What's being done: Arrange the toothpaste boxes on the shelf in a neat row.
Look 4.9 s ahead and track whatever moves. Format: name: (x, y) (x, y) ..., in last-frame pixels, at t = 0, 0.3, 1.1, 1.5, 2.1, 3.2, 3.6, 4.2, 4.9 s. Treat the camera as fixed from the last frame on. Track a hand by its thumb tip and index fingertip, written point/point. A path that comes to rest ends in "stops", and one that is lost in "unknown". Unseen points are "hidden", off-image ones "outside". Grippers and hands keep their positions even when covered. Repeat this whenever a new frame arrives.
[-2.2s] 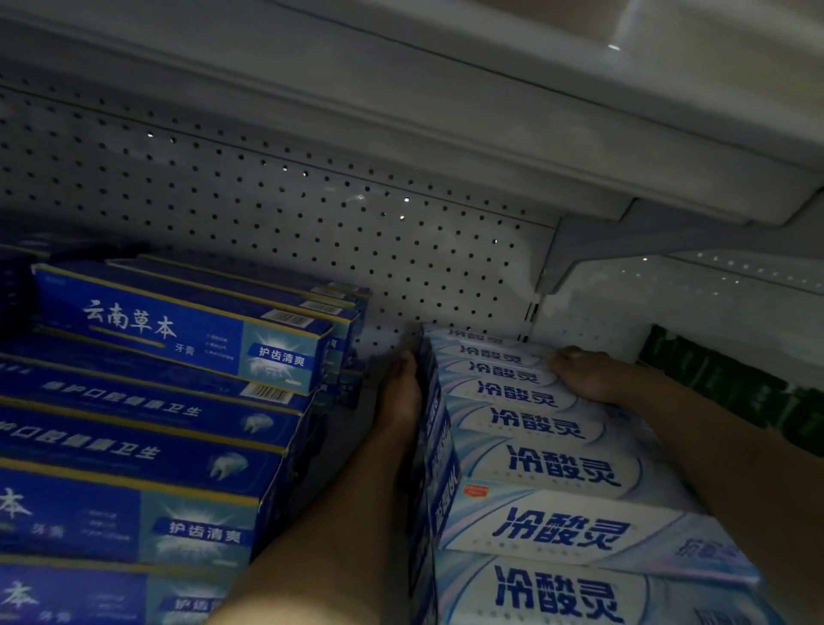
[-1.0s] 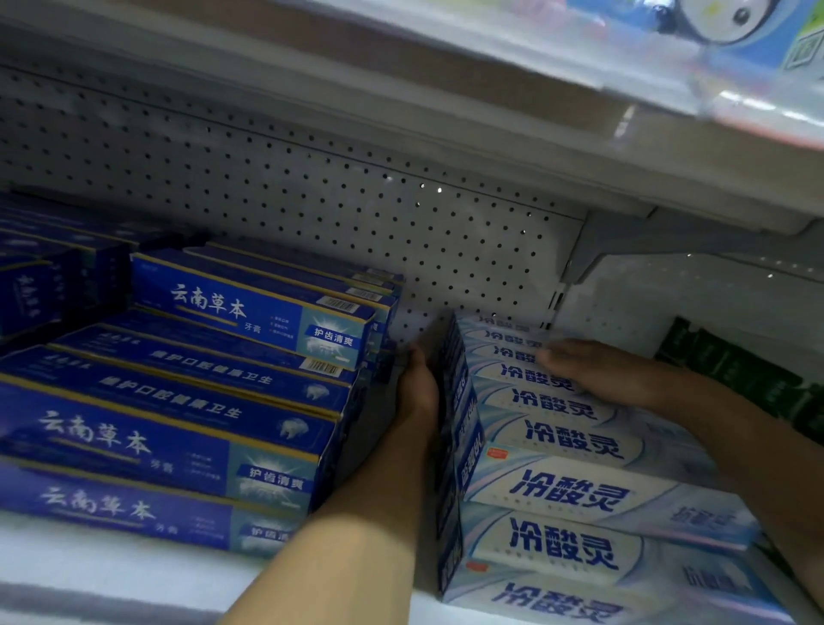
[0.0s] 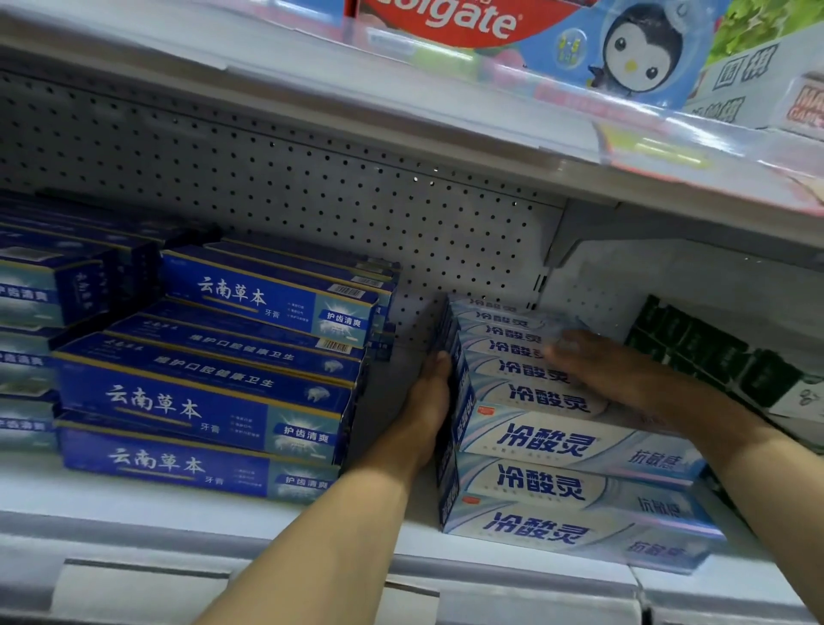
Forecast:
stack of white and light blue toothpaste boxes: (566, 425) (567, 424) (562, 428) (561, 431) (557, 426) (562, 426) (559, 414) stops
left hand: (445, 346)/(450, 358) (452, 334)/(457, 340) (453, 360)/(450, 342) (455, 367)/(448, 350) (436, 381)/(427, 368) (531, 483)/(472, 414) (515, 492)/(468, 404) (513, 484)/(462, 388) (498, 377)/(479, 394)
right hand: (533, 347)/(547, 340) (556, 340)/(583, 353) (508, 401)/(496, 344) (508, 402)/(498, 343) (530, 428)/(525, 342) (588, 518)/(637, 373) (613, 517)/(629, 387) (603, 499)/(671, 387) (636, 412)/(681, 395)

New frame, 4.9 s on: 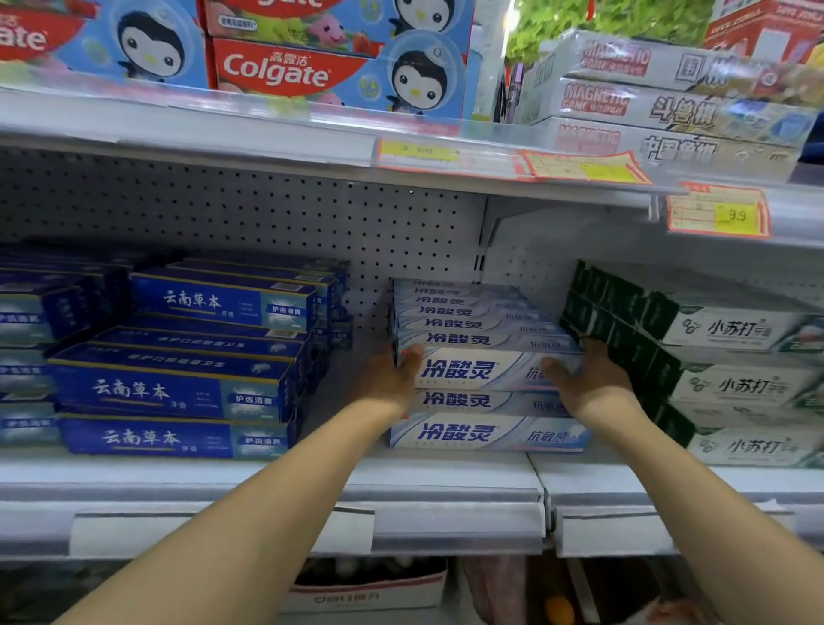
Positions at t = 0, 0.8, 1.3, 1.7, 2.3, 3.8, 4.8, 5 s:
left hand: (421, 341)/(414, 360) (444, 395)/(405, 384) (430, 419)/(404, 389) (435, 403)/(400, 377) (377, 344)/(387, 357) (406, 315)/(402, 325) (411, 300)/(379, 312) (382, 296)/(375, 313)
right hand: (543, 356)/(587, 338) (522, 411)/(583, 359) (519, 416)/(575, 369) (514, 408)/(591, 351) (457, 349)/(500, 326) (486, 335)/(522, 314) (434, 337)/(462, 316) (433, 336)/(459, 312)

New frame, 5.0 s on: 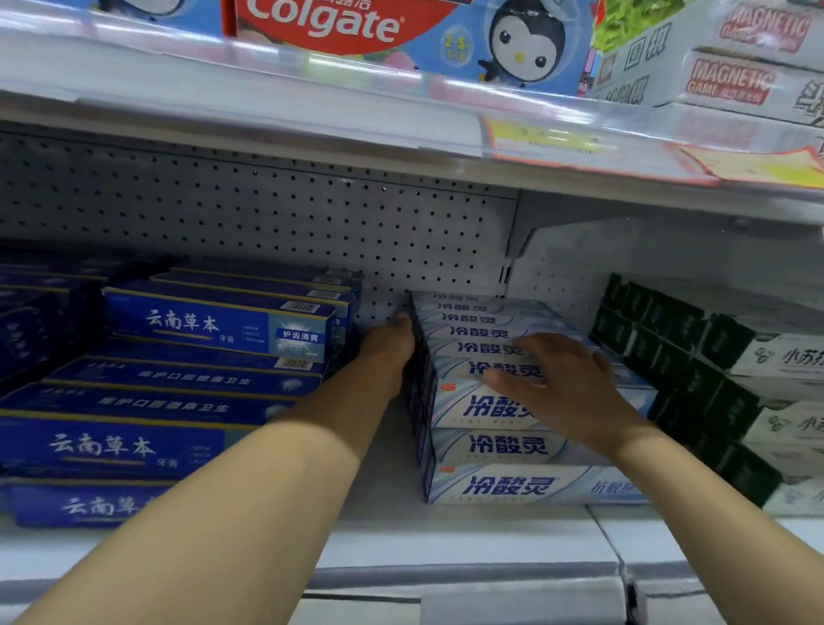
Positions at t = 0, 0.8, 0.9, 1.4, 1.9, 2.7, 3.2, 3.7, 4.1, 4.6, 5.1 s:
stack of white and light blue toothpaste boxes: (515, 397) (520, 394) (519, 395) (519, 392) (533, 395) (518, 396) stops
stack of dark blue toothpaste boxes: (216, 348) (216, 348) (216, 348) (216, 348) (216, 348) (216, 348) (216, 351) (221, 344) (238, 336) stops
dark blue toothpaste box: (135, 438) (135, 438) (135, 438) (135, 438) (135, 438) (145, 449) (164, 438) stops
left hand: (405, 314)/(394, 332) (438, 423)/(441, 414) (462, 452)/(449, 420) (459, 463)/(437, 428) (396, 516)/(346, 419) (24, 495)/(9, 440) (48, 461)/(18, 375) (178, 438)/(178, 301) (231, 345)/(234, 279) (227, 313)/(233, 281) (235, 274)/(250, 260)
right hand: (485, 372)/(500, 337) (487, 428)/(530, 343) (488, 470)/(522, 359) (492, 461)/(537, 360) (492, 544)/(540, 421) (198, 515)/(312, 408) (279, 474)/(303, 373) (290, 375)/(351, 324) (324, 318)/(340, 332) (319, 295)/(327, 314) (359, 282)/(354, 280)

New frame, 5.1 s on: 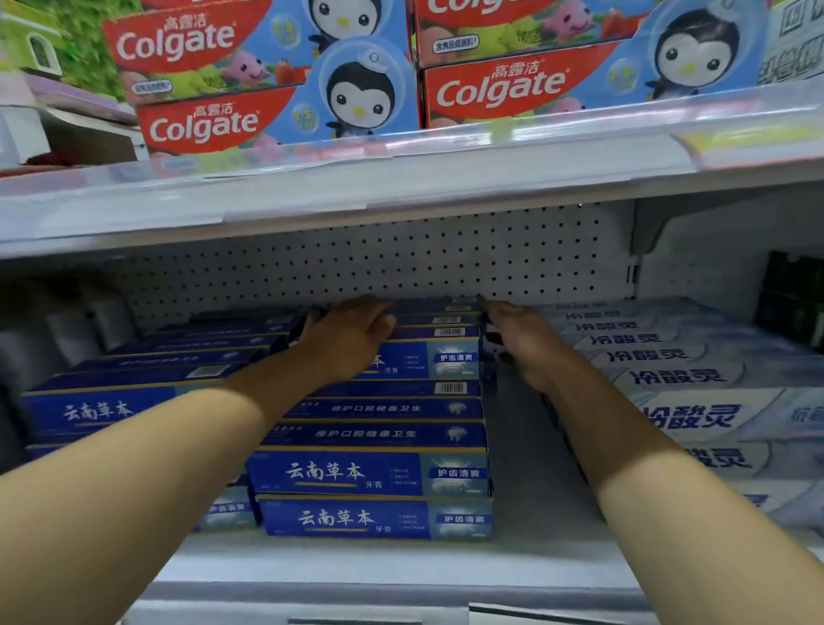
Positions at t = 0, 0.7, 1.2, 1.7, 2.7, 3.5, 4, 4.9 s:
left hand: (388, 314)/(393, 300) (414, 320)/(408, 309) (410, 324)/(401, 325) (404, 347)/(389, 309) (403, 338)/(399, 312) (433, 325)/(427, 303) (428, 308)/(428, 315) unknown
right hand: (491, 304)/(481, 303) (478, 290)/(482, 313) (468, 296)/(469, 300) (492, 298)/(483, 307) (475, 330)/(473, 334) (503, 357)/(494, 348) (503, 353)/(493, 333) unknown

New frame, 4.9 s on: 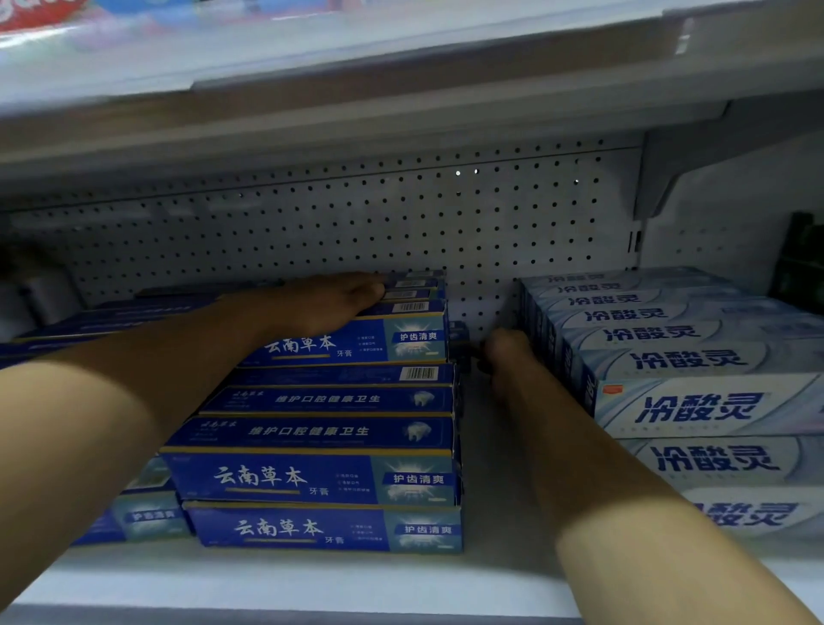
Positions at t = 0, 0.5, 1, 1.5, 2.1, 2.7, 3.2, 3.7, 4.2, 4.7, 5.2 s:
stack of dark blue toothpaste boxes: (344, 349) (344, 349) (344, 352) (345, 353) (348, 352) (330, 356) (327, 362) (328, 351) stops

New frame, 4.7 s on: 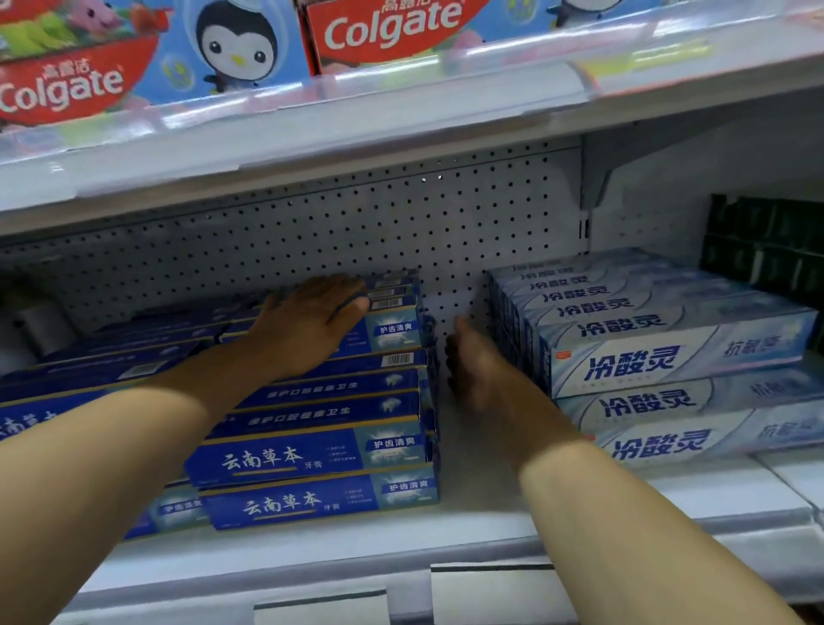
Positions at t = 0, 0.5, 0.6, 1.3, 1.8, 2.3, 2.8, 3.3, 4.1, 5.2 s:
dark blue toothpaste box: (306, 448) (306, 448) (306, 448) (306, 448) (306, 448) (306, 448) (306, 448) (306, 448) (322, 424) (331, 421)
left hand: (361, 300)/(360, 273) (361, 280)/(362, 267) (362, 279)/(361, 270) (357, 277)/(359, 268) (305, 332)/(299, 304) (304, 354)/(299, 289) (302, 351)/(297, 287) (299, 343)/(286, 281) (319, 423)/(321, 360) (290, 504)/(303, 384)
right hand: (456, 317)/(438, 340) (459, 302)/(442, 323) (456, 300)/(439, 320) (442, 283)/(435, 306) (382, 300)/(403, 329) (409, 260)/(430, 295) (390, 264)/(398, 300) (370, 288)/(405, 317) (363, 398)/(382, 376) (360, 486)/(406, 408)

